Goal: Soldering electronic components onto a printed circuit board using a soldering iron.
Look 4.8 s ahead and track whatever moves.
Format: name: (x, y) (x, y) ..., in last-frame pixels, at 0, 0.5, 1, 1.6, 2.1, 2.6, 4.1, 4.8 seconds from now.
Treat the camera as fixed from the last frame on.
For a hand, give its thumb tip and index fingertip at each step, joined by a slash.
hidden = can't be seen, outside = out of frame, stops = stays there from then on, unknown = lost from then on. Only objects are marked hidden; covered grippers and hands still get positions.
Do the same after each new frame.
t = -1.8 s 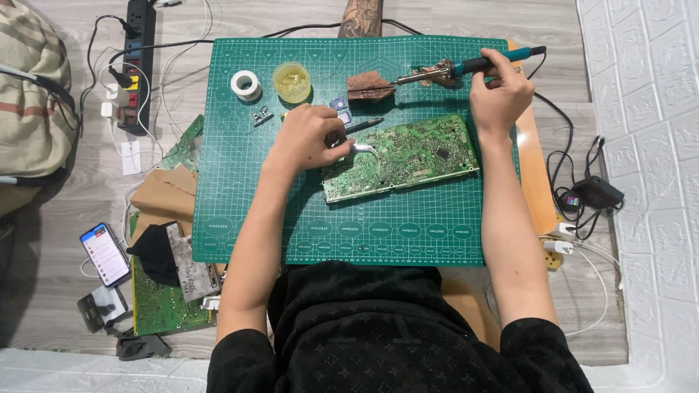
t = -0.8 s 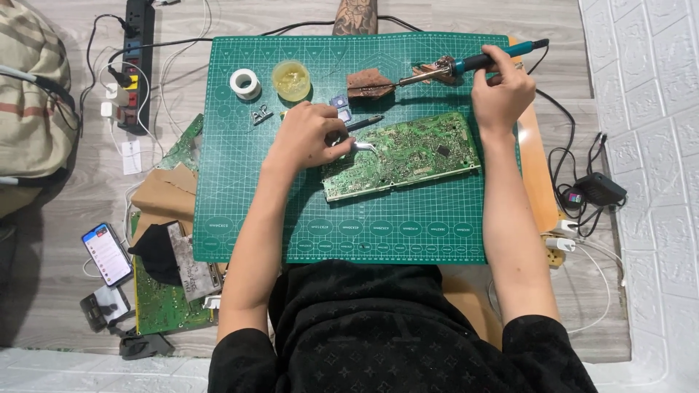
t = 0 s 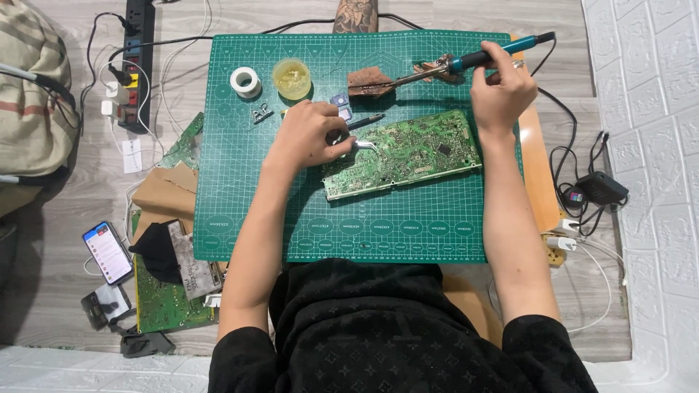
teal and black soldering iron: (455, 66) (447, 65) (446, 64) (453, 58) (449, 59) (443, 61) (437, 65) (434, 67)
right hand: (486, 65)/(483, 42) (481, 62)/(475, 41) (480, 60)/(476, 40) (489, 55)/(484, 34) (483, 58)/(481, 35) (478, 62)/(476, 38) (467, 63)/(465, 44) (464, 64)/(462, 46)

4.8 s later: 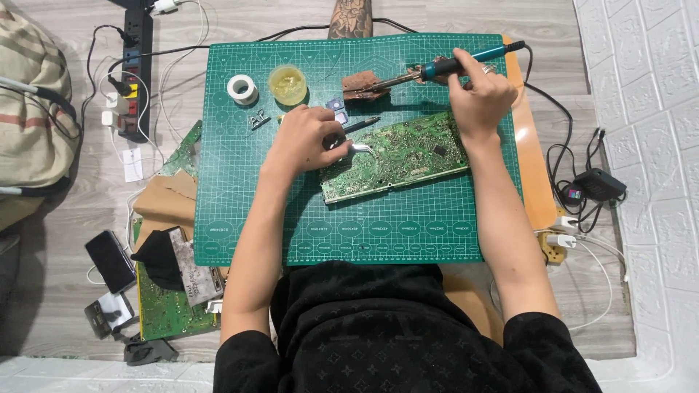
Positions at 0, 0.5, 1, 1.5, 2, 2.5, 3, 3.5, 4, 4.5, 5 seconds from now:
teal and black soldering iron: (429, 70) (431, 72) (432, 72) (443, 68) (436, 71) (432, 71) (430, 69) (426, 73) (467, 56) (467, 72) (467, 97)
right hand: (460, 67)/(457, 49) (464, 69)/(460, 49) (461, 71)/(460, 51) (476, 67)/(473, 46) (469, 70)/(463, 49) (466, 68)/(463, 47) (463, 70)/(459, 43) (442, 67)/(450, 58) (491, 50)/(501, 55) (485, 54)/(487, 49) (490, 56)/(489, 71)

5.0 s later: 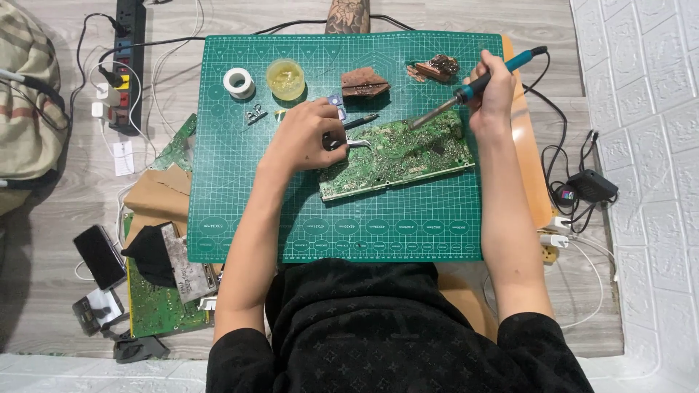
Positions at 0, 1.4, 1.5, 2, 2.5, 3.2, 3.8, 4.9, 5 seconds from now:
teal and black soldering iron: (465, 94) (459, 98) (454, 99) (445, 100) (442, 100) (436, 102) (439, 99) stops
curved metal tweezers: (349, 142) (349, 131) (349, 132) (348, 104) stops
left hand: (343, 146)/(337, 142) (341, 133)/(343, 126) (340, 133)/(343, 127) (342, 105)/(339, 103) stops
right hand: (489, 53)/(488, 68) (499, 50)/(472, 81) (491, 52)/(470, 79) (477, 53)/(459, 84) (473, 55)/(458, 86) (461, 60)/(450, 87) (466, 59)/(453, 85) stops

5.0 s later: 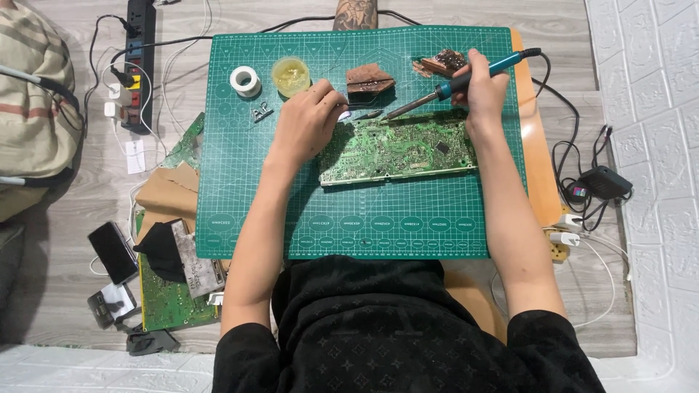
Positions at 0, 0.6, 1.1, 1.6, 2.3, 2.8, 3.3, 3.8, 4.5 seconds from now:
left hand: (343, 103)/(337, 102) (343, 104)/(337, 103) (341, 102)/(336, 101) (343, 102)/(335, 102) (340, 102)/(344, 93) (338, 110)/(343, 101) (335, 107)/(348, 83) stops

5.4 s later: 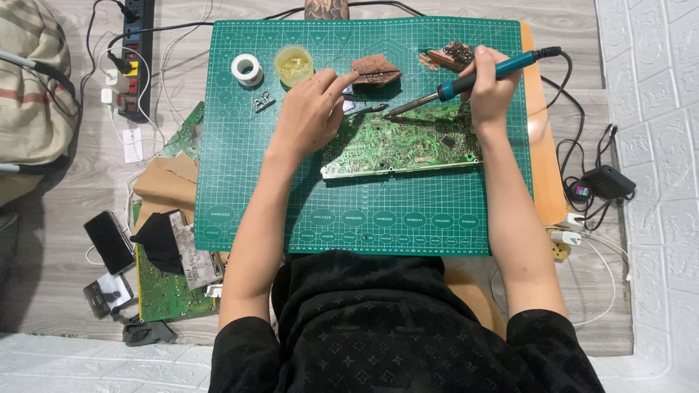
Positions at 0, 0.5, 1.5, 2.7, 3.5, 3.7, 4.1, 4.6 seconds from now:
teal and black soldering iron: (447, 92) (446, 91) (480, 79) (510, 72) (499, 72) stops
curved metal tweezers: (349, 95) (349, 95) (356, 98) (359, 87) (364, 92) (364, 91) (378, 110) (353, 92)
left hand: (336, 99)/(351, 70) (337, 98)/(352, 71) (353, 95)/(361, 77) (353, 90)/(357, 80) (357, 94)/(359, 87) (357, 93)/(358, 84) (377, 106)/(383, 99) (347, 85)/(358, 72)
right hand: (482, 51)/(465, 77) (482, 49)/(465, 76) (528, 35)/(509, 57) (529, 31)/(521, 55) (519, 31)/(510, 55) (520, 34)/(509, 58) stops

